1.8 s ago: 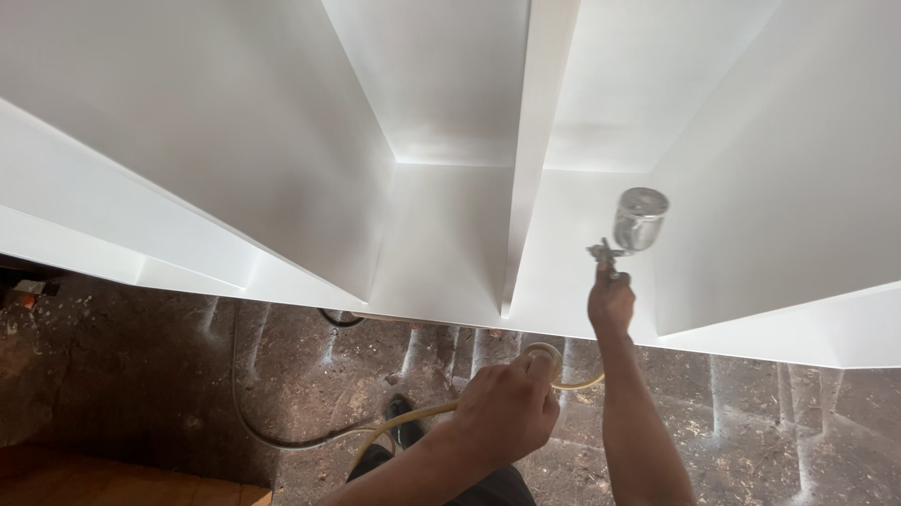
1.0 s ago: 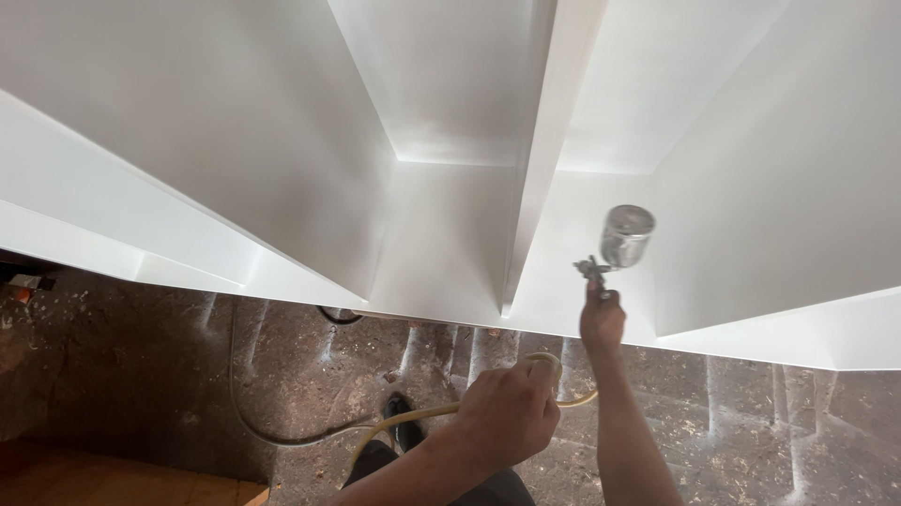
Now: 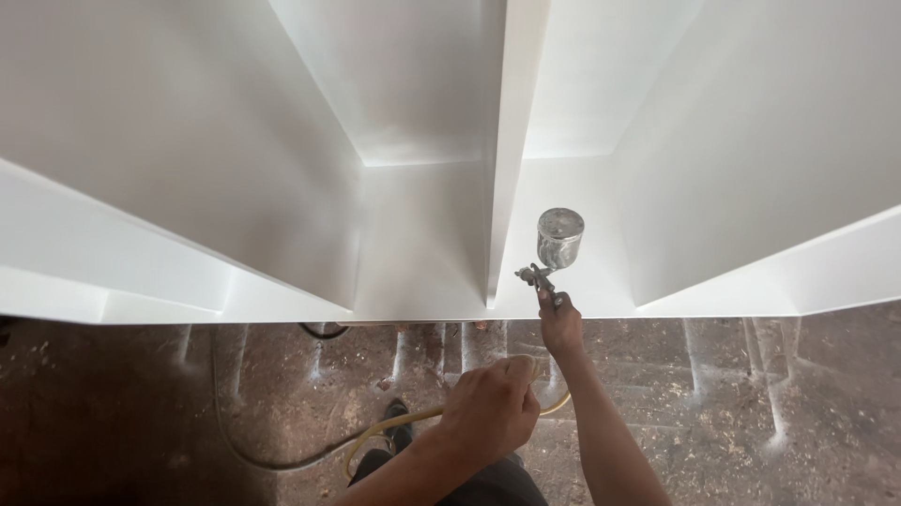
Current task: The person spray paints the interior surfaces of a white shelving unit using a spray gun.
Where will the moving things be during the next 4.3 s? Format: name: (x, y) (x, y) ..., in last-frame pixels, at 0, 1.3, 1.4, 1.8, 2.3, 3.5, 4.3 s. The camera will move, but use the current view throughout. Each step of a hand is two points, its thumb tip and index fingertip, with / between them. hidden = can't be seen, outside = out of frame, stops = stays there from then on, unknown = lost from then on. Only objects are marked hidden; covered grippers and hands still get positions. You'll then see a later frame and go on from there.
metal spray gun with paint cup: (556, 253) (604, 307) (576, 304) (621, 318) (543, 317) (540, 239) (567, 208)
yellow air hose: (531, 363) (479, 383) (479, 381) (475, 384) (469, 389) (499, 352) (491, 332)
left hand: (524, 392)/(521, 382) (466, 398)/(473, 381) (466, 400)/(471, 384) (458, 402)/(465, 385) (458, 400)/(457, 389) (493, 375)/(491, 356) (492, 367)/(488, 352)
right hand: (548, 290)/(552, 304) (573, 335)/(574, 341) (548, 334)/(548, 348) (581, 343)/(591, 359) (526, 357)/(529, 370) (536, 275)/(544, 288) (544, 240)/(555, 257)

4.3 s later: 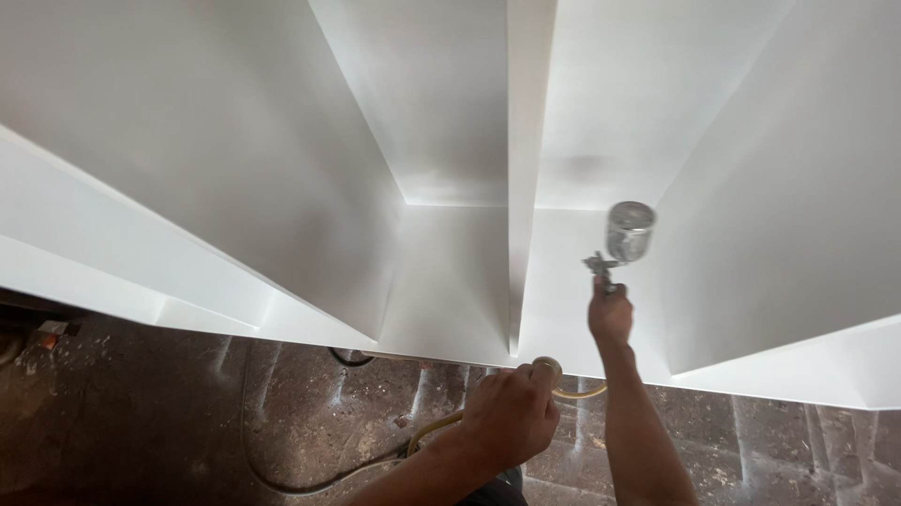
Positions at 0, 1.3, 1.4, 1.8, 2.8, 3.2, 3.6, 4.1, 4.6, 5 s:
metal spray gun with paint cup: (624, 246) (694, 294) (713, 341) outside outside outside outside (541, 367) (490, 318) (583, 348)
yellow air hose: (548, 365) (526, 383) (508, 392) (484, 444) (446, 471) (435, 458) (427, 446) (358, 407) (361, 392) (401, 397)
left hand: (547, 401)/(543, 385) (508, 410)/(510, 396) (474, 418)/(476, 405) (425, 438)/(432, 420) (386, 456)/(393, 446) (374, 452)/(385, 441) (370, 444)/(380, 433) (309, 424)/(313, 410) (330, 418)/(330, 410) (359, 422)/(360, 409)
right hand: (598, 275)/(607, 293) (642, 305)/(651, 330) (658, 351)/(666, 378) outside outside outside outside (495, 406)/(491, 410) (462, 355)/(473, 360) (543, 377)/(547, 391)

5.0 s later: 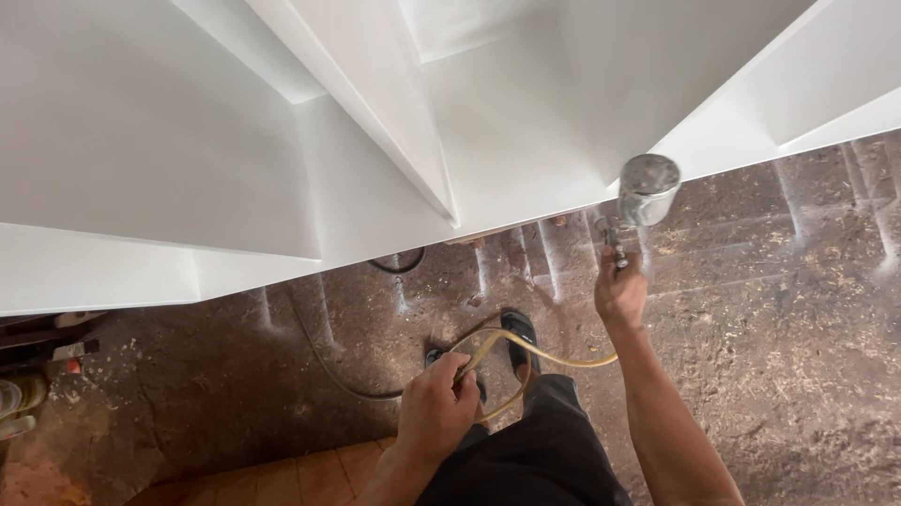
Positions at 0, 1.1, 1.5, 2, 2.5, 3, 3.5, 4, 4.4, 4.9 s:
metal spray gun with paint cup: (639, 205) (635, 191) (558, 198) (581, 184) (565, 184) (618, 190) (575, 179) (605, 173) (591, 171) (552, 167)
yellow air hose: (498, 333) (499, 320) (471, 326) (481, 321) (468, 327) (490, 327) (500, 306) (512, 303) (512, 294) (511, 289)
left hand: (470, 374)/(464, 361) (475, 362)/(471, 353) (459, 359)/(453, 348) (463, 358)/(458, 348) (459, 362)/(454, 347) (470, 362)/(466, 348) (492, 337)/(487, 327) (498, 326)/(493, 317) (505, 324)/(497, 318) (506, 323)/(498, 316)
right hand: (609, 250)/(614, 262) (601, 233)/(611, 246) (542, 242)/(549, 252) (561, 230)/(569, 241) (547, 225)/(554, 236) (585, 228)/(601, 234) (558, 224)/(564, 234) (583, 217)/(590, 223) (571, 210)/(577, 219) (539, 212)/(549, 224)

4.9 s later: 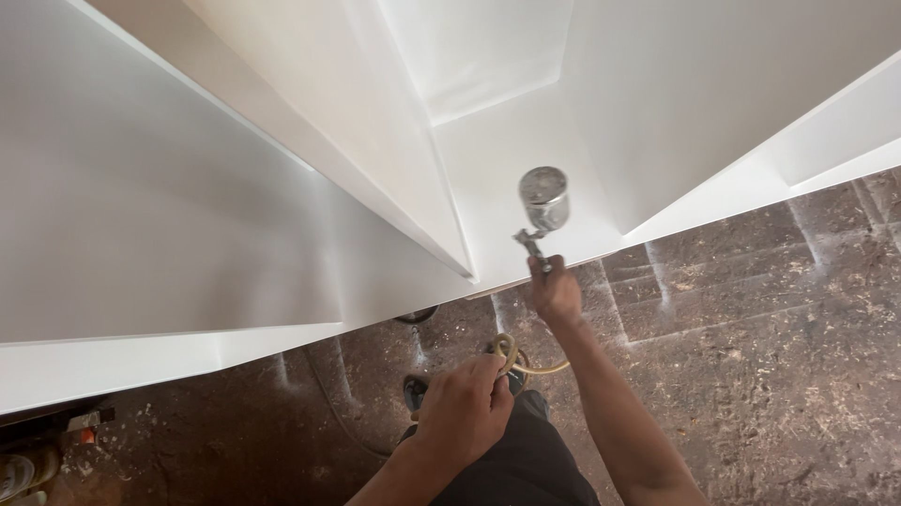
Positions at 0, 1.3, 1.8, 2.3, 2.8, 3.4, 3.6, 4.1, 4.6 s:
metal spray gun with paint cup: (543, 214) (598, 144) (573, 217) (549, 204) (564, 215) (530, 200) (516, 211) (616, 184) (517, 206)
yellow air hose: (508, 346) (522, 324) (510, 343) (513, 345) (532, 355) (500, 337) (506, 341) (532, 339) (514, 340)
left hand: (506, 382)/(498, 375) (520, 377)/(511, 369) (521, 390)/(513, 379) (530, 392)/(520, 381) (532, 390)/(527, 363) (516, 379)/(506, 374) (518, 378)/(510, 370) (532, 383)/(525, 370) (529, 381)/(518, 377)
right hand: (535, 259)/(546, 269) (572, 193)/(584, 204) (557, 256)/(566, 268) (542, 247)/(555, 255) (564, 259)/(572, 269) (518, 245)/(527, 258) (515, 253)/(527, 266) (586, 230)/(600, 243) (518, 248)/(528, 259)

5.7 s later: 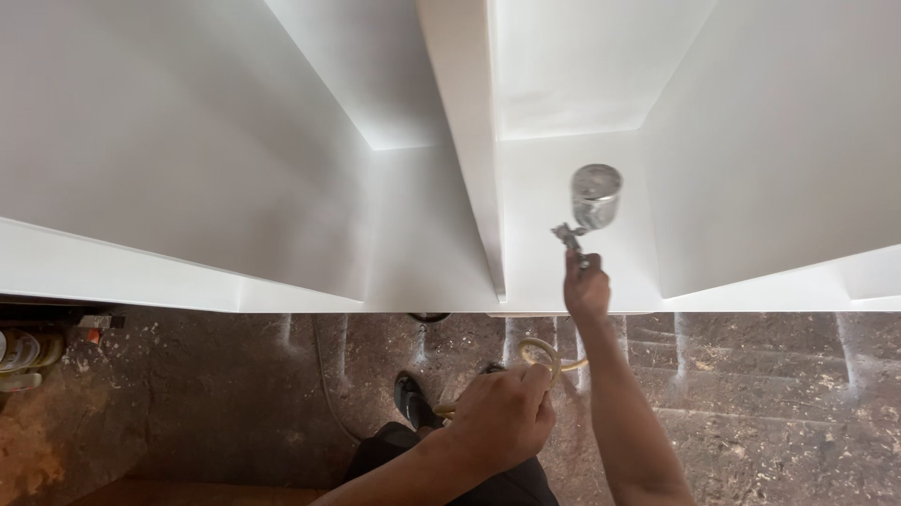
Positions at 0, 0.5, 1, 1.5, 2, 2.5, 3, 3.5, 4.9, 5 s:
metal spray gun with paint cup: (590, 211) (613, 210) (613, 193) (590, 189) (629, 178) (590, 161) (646, 150) (568, 153) (668, 153) (645, 150)
yellow air hose: (542, 346) (548, 345) (557, 348) (550, 344) (566, 336) (592, 330) (600, 323) (596, 325) (599, 319) (597, 310)
left hand: (545, 403)/(539, 391) (553, 409)/(549, 393) (555, 411)/(548, 401) (556, 411)/(550, 401) (563, 391)/(555, 380) (590, 392)/(580, 387) (595, 383)/(587, 375) (599, 388)/(589, 378) (593, 375)/(586, 363) (593, 364)/(588, 349)
right hand: (573, 251)/(580, 264) (590, 246)/(595, 261) (593, 233)/(603, 246) (572, 226)/(579, 243) (600, 216)/(609, 234) (573, 204)/(582, 221) (614, 189)/(623, 208) (558, 193)/(568, 209) (630, 189)/(639, 210) (615, 186)/(623, 206)

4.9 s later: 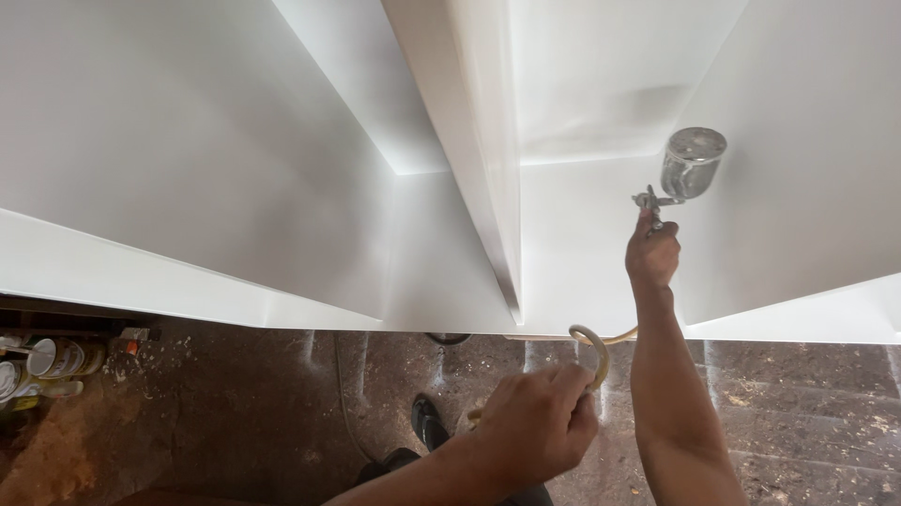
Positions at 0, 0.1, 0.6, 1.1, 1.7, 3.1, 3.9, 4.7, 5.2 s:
metal spray gun with paint cup: (683, 177) (659, 173) (684, 172) (592, 202) (639, 217) (682, 256) (674, 286) (649, 330) (673, 225)
yellow air hose: (598, 346) (596, 336) (595, 346) (591, 346) (582, 350) (584, 368) (585, 380) (578, 399) (567, 360)
left hand: (589, 403)/(583, 391) (590, 392)/(585, 376) (584, 402)/(575, 392) (591, 395)/(584, 385) (575, 398)/(572, 379) (569, 401)/(568, 384) (573, 408)/(577, 384) (567, 412)/(564, 400) (552, 406)/(548, 393)
right hand: (643, 211)/(652, 233) (628, 208)/(635, 229) (642, 210)/(659, 230) (581, 245)/(588, 260) (613, 256)/(621, 271) (639, 290)/(650, 308) (632, 319)/(641, 330) (616, 362)/(617, 366) (628, 258)/(636, 275)

